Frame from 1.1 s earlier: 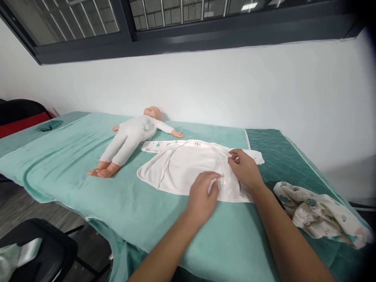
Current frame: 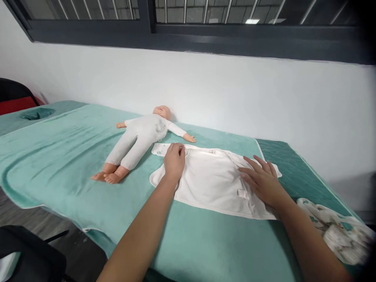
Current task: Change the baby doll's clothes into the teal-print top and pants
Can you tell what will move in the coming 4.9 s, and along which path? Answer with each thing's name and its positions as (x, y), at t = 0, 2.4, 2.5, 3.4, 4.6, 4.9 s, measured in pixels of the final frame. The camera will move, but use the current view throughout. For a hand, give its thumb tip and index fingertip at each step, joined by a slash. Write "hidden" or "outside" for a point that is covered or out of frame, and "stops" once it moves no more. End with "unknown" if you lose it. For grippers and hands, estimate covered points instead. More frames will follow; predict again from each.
baby doll: (144, 132) (220, 162) (219, 163) (214, 168) (233, 177) (233, 177)
white teal-print baby top: (213, 180) (214, 182) (214, 182) (214, 182) (203, 179) (203, 179)
left hand: (182, 148)/(184, 148) (213, 167)/(209, 158) (211, 169)/(207, 159) unknown
right hand: (243, 175)/(238, 170) (223, 131)/(224, 130) (221, 133)/(222, 131) (183, 149)/(186, 144) (198, 149)/(202, 146) (198, 151)/(204, 148)

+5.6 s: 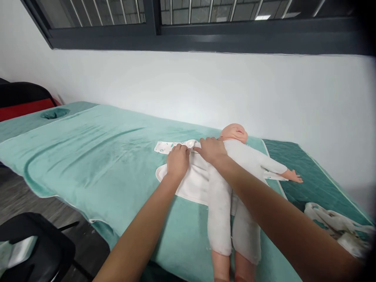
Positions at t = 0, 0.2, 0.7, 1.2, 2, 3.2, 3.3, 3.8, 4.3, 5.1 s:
white teal-print baby top: (201, 177) (202, 178) (205, 176) (205, 175) (222, 174) (225, 173) (221, 163) (215, 163) (221, 163) (225, 167)
left hand: (189, 150)/(189, 153) (197, 152)/(198, 153) (195, 153)/(195, 151) (196, 145)/(197, 147) (222, 152)/(229, 151) (217, 169)/(219, 170) (230, 176)/(236, 175) (204, 139)/(205, 137) (228, 135)/(226, 140) (205, 180)/(206, 183)
right hand: (196, 147)/(202, 145) (199, 147)/(201, 145) (264, 152)/(258, 155) (260, 153)/(253, 152) (241, 162)/(235, 151) stops

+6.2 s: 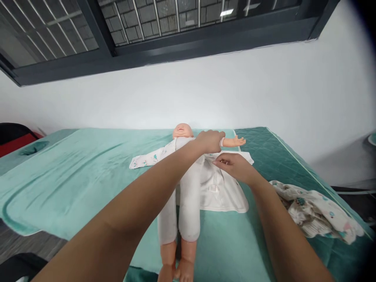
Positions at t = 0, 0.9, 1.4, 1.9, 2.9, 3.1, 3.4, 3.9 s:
white teal-print baby top: (211, 180) (212, 175) (213, 173) (209, 170) (185, 163) stops
left hand: (217, 149)/(221, 144) (207, 152)/(212, 150) (203, 152)/(208, 149) (216, 153)/(215, 145) (179, 138)/(182, 138) (176, 141)/(178, 140) (161, 169)/(162, 165) (160, 205)/(160, 200)

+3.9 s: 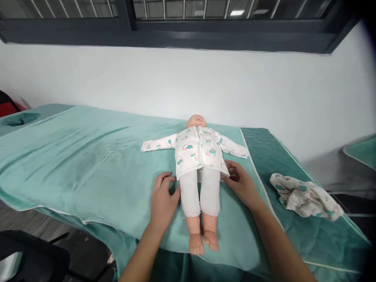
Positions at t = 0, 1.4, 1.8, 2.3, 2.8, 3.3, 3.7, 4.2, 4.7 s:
left hand: (177, 185)/(176, 181) (172, 188)/(174, 190) (171, 188)/(174, 190) (169, 184)/(171, 182) (170, 185)/(172, 185) stops

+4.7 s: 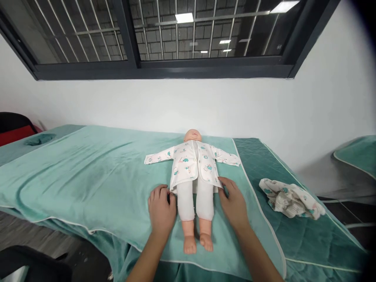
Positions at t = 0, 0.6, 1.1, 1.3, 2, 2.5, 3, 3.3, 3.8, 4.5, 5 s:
left hand: (170, 193)/(171, 194) (170, 193)/(172, 195) (170, 193)/(172, 195) (170, 193)/(172, 195) (170, 194)/(172, 195) (151, 168)/(150, 158) (144, 162)/(146, 157) stops
right hand: (222, 187)/(217, 179) (238, 160)/(243, 158) (241, 156)/(243, 156) (246, 149)/(247, 149) (235, 155)/(234, 153) (236, 156)/(235, 155) (236, 157)/(236, 155) (236, 159)/(236, 157) (233, 165)/(231, 160) (238, 169)/(239, 163) (233, 169)/(238, 161)

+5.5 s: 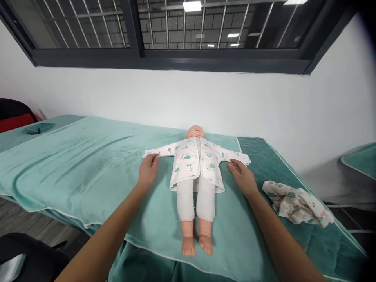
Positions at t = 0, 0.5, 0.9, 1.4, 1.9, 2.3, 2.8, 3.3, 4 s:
baby doll: (196, 166) (197, 164) (198, 159) stops
white teal-print baby top: (197, 160) (198, 158) (200, 155) stops
left hand: (158, 156)/(160, 154) (185, 151)/(189, 154) (187, 145)/(192, 147) (172, 144)/(177, 145) (161, 146)/(161, 145) (157, 148)/(150, 147) (164, 148)/(159, 144) (168, 155)/(166, 151) (180, 168)/(182, 160)
right hand: (229, 163)/(229, 160) (214, 154)/(214, 158) (217, 152)/(218, 155) (228, 156)/(225, 153) (244, 159)/(245, 156) (249, 160)/(256, 156) (233, 157)/(237, 148) (225, 186)/(230, 175) (225, 185)/(225, 176)

